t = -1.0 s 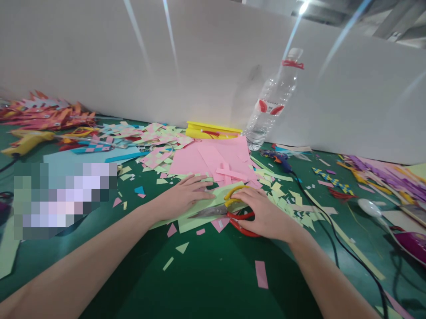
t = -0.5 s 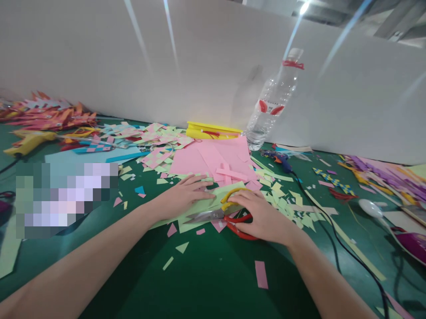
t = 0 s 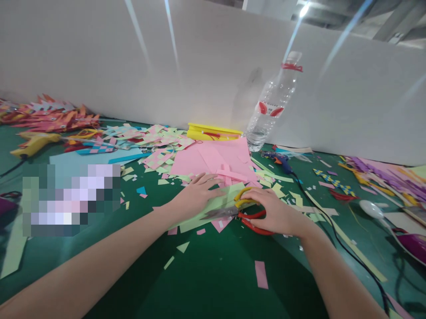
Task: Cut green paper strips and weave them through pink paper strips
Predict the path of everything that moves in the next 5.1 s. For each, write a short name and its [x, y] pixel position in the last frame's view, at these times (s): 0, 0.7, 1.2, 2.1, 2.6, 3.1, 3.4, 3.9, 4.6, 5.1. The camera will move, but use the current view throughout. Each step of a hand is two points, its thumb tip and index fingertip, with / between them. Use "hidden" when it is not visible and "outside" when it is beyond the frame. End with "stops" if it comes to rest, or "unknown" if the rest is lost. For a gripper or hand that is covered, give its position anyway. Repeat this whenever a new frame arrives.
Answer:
red and yellow scissors: [238, 211] [235, 212] [229, 212] [218, 217] [214, 220] [227, 215] [225, 217] [226, 217] [225, 216] [221, 218]
left hand: [212, 197]/[226, 194] [200, 201]/[215, 202] [200, 203]/[216, 202] [200, 201]/[216, 201] [197, 200]/[216, 201] [195, 192]/[210, 190] [196, 191]/[210, 190] [198, 189]/[209, 189] [201, 189]/[209, 190] [203, 192]/[209, 189]
right hand: [249, 219]/[240, 203] [245, 221]/[236, 202] [239, 221]/[231, 203] [226, 227]/[220, 212] [226, 232]/[218, 215] [241, 227]/[232, 211] [238, 229]/[229, 211] [241, 229]/[231, 212] [239, 227]/[229, 209] [233, 229]/[226, 212]

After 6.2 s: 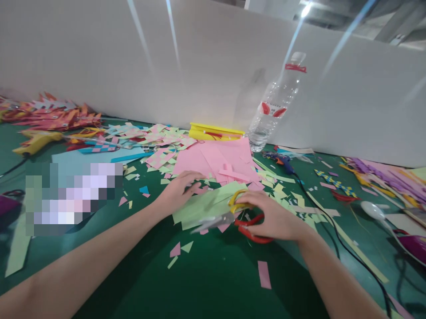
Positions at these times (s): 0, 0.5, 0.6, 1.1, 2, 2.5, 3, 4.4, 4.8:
red and yellow scissors: [235, 217] [264, 183] [264, 183] [268, 189] stops
long light green paper strip: [208, 200] [215, 195] [215, 195] [216, 184] [217, 203] [179, 164] [189, 163] [197, 177] [196, 177]
light green paper strip: hidden hidden hidden hidden hidden [270, 177] [257, 159] [250, 175] [247, 179]
left hand: [201, 183]/[206, 180] [205, 208]/[207, 193] [205, 208]/[207, 193] [205, 198]/[201, 192] [217, 194]/[210, 198] [177, 161]/[176, 155] [179, 167]/[179, 155] [192, 175]/[179, 162] [197, 179]/[178, 159]
right hand: [248, 225]/[235, 205] [262, 186]/[271, 177] [264, 185]/[270, 175] [249, 191]/[249, 178] [219, 213]/[219, 225] [270, 183]/[268, 190] [260, 184]/[266, 197] [217, 207]/[219, 187] [202, 193]/[207, 176]

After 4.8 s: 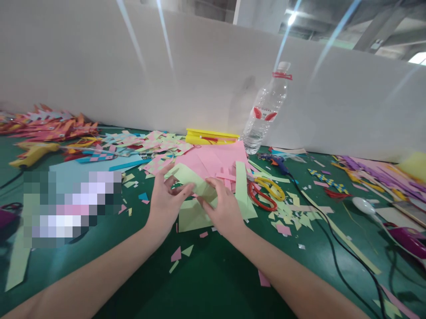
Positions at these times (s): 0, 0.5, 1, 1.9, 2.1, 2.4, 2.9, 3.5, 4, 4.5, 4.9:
long light green paper strip: [194, 182] [192, 174] [204, 165] [217, 173] [222, 175] [239, 160] [244, 175] [254, 179] [256, 179] [258, 182] [246, 176]
left hand: [194, 184]/[176, 165] [196, 184]/[178, 166] [207, 194]/[207, 186] [211, 200]/[205, 193] [208, 198]/[203, 195] [208, 196]/[205, 194] [207, 196]/[204, 198] stops
right hand: [201, 197]/[205, 181] [198, 201]/[203, 186] [200, 201]/[197, 198] [211, 191]/[210, 192] [210, 192]/[211, 193] [212, 190]/[212, 192] [209, 195]/[208, 192] [209, 194]/[210, 192] [209, 194]/[211, 192] [209, 195]/[211, 193] [211, 191]/[211, 194]

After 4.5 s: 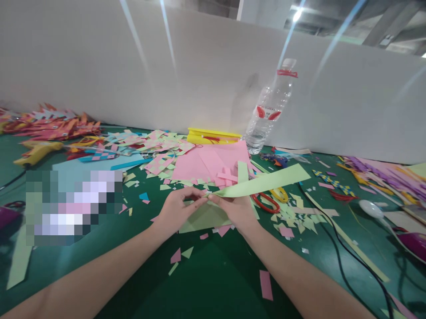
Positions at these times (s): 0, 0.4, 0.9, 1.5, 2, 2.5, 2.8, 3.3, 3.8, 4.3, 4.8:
long light green paper strip: [260, 183] [248, 177] [245, 176] [234, 178] [231, 180] [229, 181] [218, 183] [215, 182] [217, 182] [214, 179] [194, 176]
left hand: [207, 197]/[206, 200] [207, 197]/[205, 202] [208, 197]/[202, 203] [207, 196]/[201, 202] [203, 196]/[196, 201] [203, 197]/[195, 202] [197, 194]/[188, 199] [189, 192]/[180, 196] [190, 196]/[180, 198] [187, 187]/[182, 189] [184, 174]/[185, 175]
right hand: [209, 196]/[211, 194] [212, 193]/[212, 195] [220, 186]/[220, 189] [241, 171]/[243, 176] [247, 169]/[249, 172] [249, 168]/[251, 173] [248, 169]/[250, 174] [248, 168]/[250, 171] [253, 166]/[253, 167] [250, 167]/[250, 169] [233, 175]/[232, 180]

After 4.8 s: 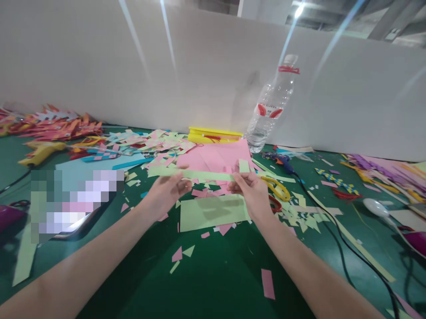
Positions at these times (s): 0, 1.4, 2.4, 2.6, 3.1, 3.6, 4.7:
red and yellow scissors: [273, 191] [273, 191] [281, 183] [283, 182] [271, 184] [255, 201] [250, 204]
long light green paper strip: [194, 175] [204, 196] [201, 197] [200, 197] [197, 200] [211, 196] [210, 205]
left hand: [184, 172]/[186, 174] [195, 189]/[198, 187] [197, 193]/[200, 197] [198, 193]/[199, 195] [197, 193]/[205, 198] [205, 205]/[213, 202] [208, 216]/[222, 197]
right hand: [234, 173]/[233, 178] [247, 171]/[245, 173] [276, 184]/[282, 172] [280, 184]/[290, 174] [271, 193]/[271, 177] [259, 209]/[255, 196] [257, 212]/[248, 197]

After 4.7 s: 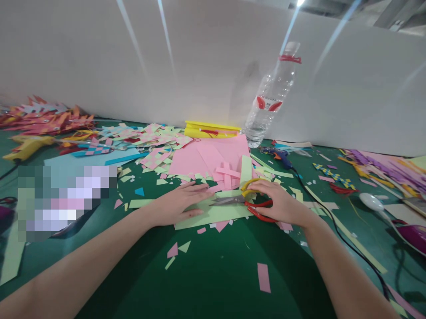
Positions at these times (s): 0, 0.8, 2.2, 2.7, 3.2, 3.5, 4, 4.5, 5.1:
red and yellow scissors: [247, 199] [243, 200] [239, 201] [237, 203] [241, 202] [244, 201] [241, 203] [239, 204] [236, 206]
long light green paper strip: [206, 200] [207, 201] [212, 198] [214, 198] stops
left hand: [203, 212]/[218, 192] [207, 219]/[220, 191] [191, 200]/[214, 199] [190, 200]/[215, 200] [192, 201]/[216, 198] [202, 199]/[220, 195] [198, 203]/[216, 201] stops
right hand: [254, 208]/[245, 193] [250, 208]/[243, 194] [248, 209]/[240, 196] [245, 210]/[238, 196] [248, 210]/[242, 195] [252, 210]/[246, 193] [249, 212]/[242, 197] [247, 212]/[239, 198] [244, 213]/[236, 201]

